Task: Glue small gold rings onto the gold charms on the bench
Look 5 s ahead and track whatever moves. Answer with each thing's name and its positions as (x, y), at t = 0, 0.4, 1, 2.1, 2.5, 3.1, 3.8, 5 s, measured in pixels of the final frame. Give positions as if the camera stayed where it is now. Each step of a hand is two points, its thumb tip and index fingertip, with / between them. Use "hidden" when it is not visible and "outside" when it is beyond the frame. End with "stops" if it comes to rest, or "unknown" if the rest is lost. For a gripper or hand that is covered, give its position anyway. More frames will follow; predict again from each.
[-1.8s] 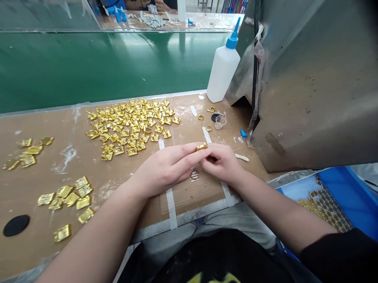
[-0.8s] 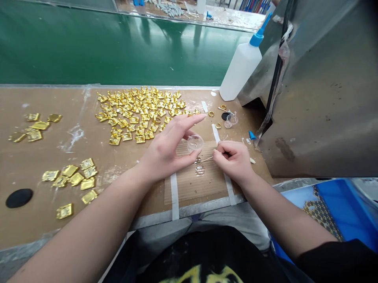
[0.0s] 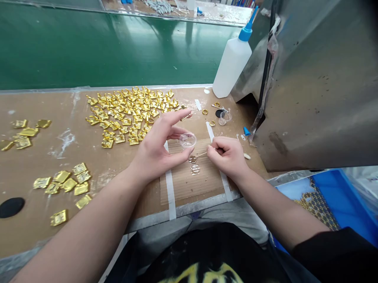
small clear plastic glue cup: (188, 141) (188, 140) (188, 141) (193, 157) stops
thin wooden glue stick: (201, 155) (201, 154) (199, 152) (218, 148) (217, 147) (204, 154) (195, 156) hidden
square gold charm: (187, 116) (187, 117) (188, 118) (198, 132) (199, 135) (195, 125) (187, 121) (194, 129)
left hand: (192, 150)/(193, 113) (191, 150)/(195, 114) (191, 151)/(195, 115) (194, 163)/(210, 138) (194, 164)/(209, 139) (194, 163)/(207, 129) (183, 157)/(200, 124) (190, 162)/(204, 131)
right hand: (209, 149)/(220, 157) (208, 148)/(218, 156) (206, 147)/(215, 156) (230, 140)/(239, 152) (228, 140)/(237, 153) (211, 148)/(222, 157) (199, 152)/(209, 159) (194, 152)/(202, 159)

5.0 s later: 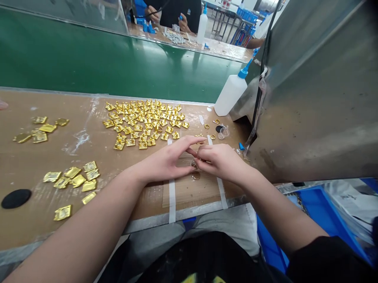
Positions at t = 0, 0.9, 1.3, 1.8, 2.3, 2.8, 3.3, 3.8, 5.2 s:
square gold charm: (200, 140) (194, 133) (194, 133) (194, 134) (189, 132) (183, 137) stops
left hand: (193, 168)/(208, 142) (179, 159)/(202, 133) (178, 158)/(201, 133) (179, 159)/(202, 134) (179, 152)/(197, 133) (183, 140)/(189, 137) (182, 138)/(188, 131) (183, 138)/(186, 129) (183, 141)/(188, 131)
right hand: (196, 160)/(203, 167) (197, 159)/(206, 166) (197, 160)/(206, 166) (197, 160)/(208, 165) (196, 159)/(208, 165) (197, 160)/(209, 165) (198, 159)/(209, 166) (198, 160)/(208, 167) (202, 157)/(212, 163)

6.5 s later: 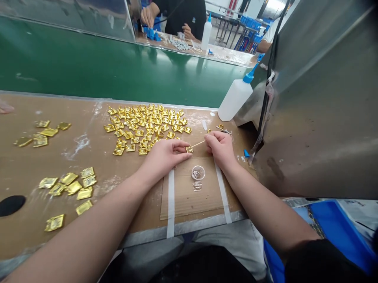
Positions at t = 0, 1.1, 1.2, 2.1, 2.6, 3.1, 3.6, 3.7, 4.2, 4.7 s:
thin wooden glue stick: (198, 144) (197, 145) (197, 145) (199, 170) (201, 151) (197, 147) (197, 147) (197, 147) (203, 162) (199, 171)
right hand: (205, 136)/(213, 147) (202, 138)/(213, 147) (202, 139)/(213, 147) (203, 167)/(214, 170) (208, 141)/(218, 151) (203, 139)/(213, 149) (203, 139)/(212, 148) (203, 139)/(212, 148) (206, 152)/(221, 158) (203, 164)/(214, 167)

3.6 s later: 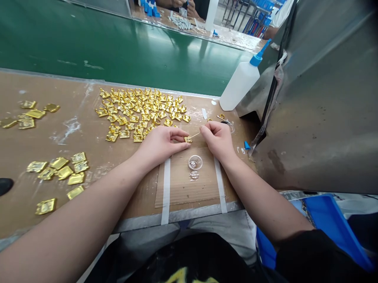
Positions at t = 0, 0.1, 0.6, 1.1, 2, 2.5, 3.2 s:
thin wooden glue stick: (195, 135) (195, 135) (200, 151) (196, 160) (196, 136) stops
right hand: (201, 127)/(211, 137) (202, 127)/(211, 137) (204, 141)/(220, 147) (201, 154)/(212, 157) (202, 128)/(213, 138) stops

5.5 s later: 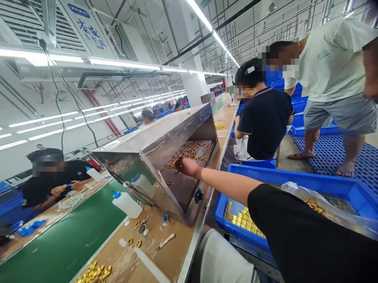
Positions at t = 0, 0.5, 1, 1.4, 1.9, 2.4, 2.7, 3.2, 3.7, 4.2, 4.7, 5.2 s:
square gold charm: hidden hidden (104, 278) (109, 278) (106, 272) (96, 277) (92, 280) outside outside outside (100, 282) (99, 282)
small gold ring: hidden hidden hidden (126, 259) (113, 257) (103, 256) (98, 256) (97, 259) (97, 262) (93, 282) (99, 281) (98, 280)

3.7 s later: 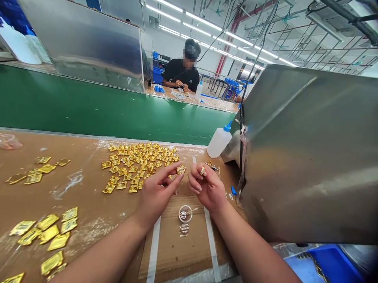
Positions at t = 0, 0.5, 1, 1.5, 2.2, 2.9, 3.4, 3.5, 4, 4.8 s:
small gold ring: (203, 171) (182, 172) (182, 174) (182, 172) (181, 174) (183, 173) (184, 177) (184, 177) (184, 179) (182, 175)
left hand: (183, 176)/(182, 164) (179, 176)/(180, 164) (178, 178)/(182, 168) (178, 178)/(182, 168) (177, 180)/(181, 170) (178, 178)/(182, 169) (179, 180)/(186, 170) (180, 181)/(187, 171) (181, 180)/(186, 172) (180, 176)/(180, 165)
right hand: (203, 168)/(203, 178) (185, 178)/(182, 179) (182, 179)/(180, 181) (182, 178)/(180, 180) (182, 178)/(180, 181) (181, 179)/(187, 171) (181, 183)/(188, 174) (180, 184)/(188, 174) (180, 188)/(188, 176) (181, 181)/(181, 173)

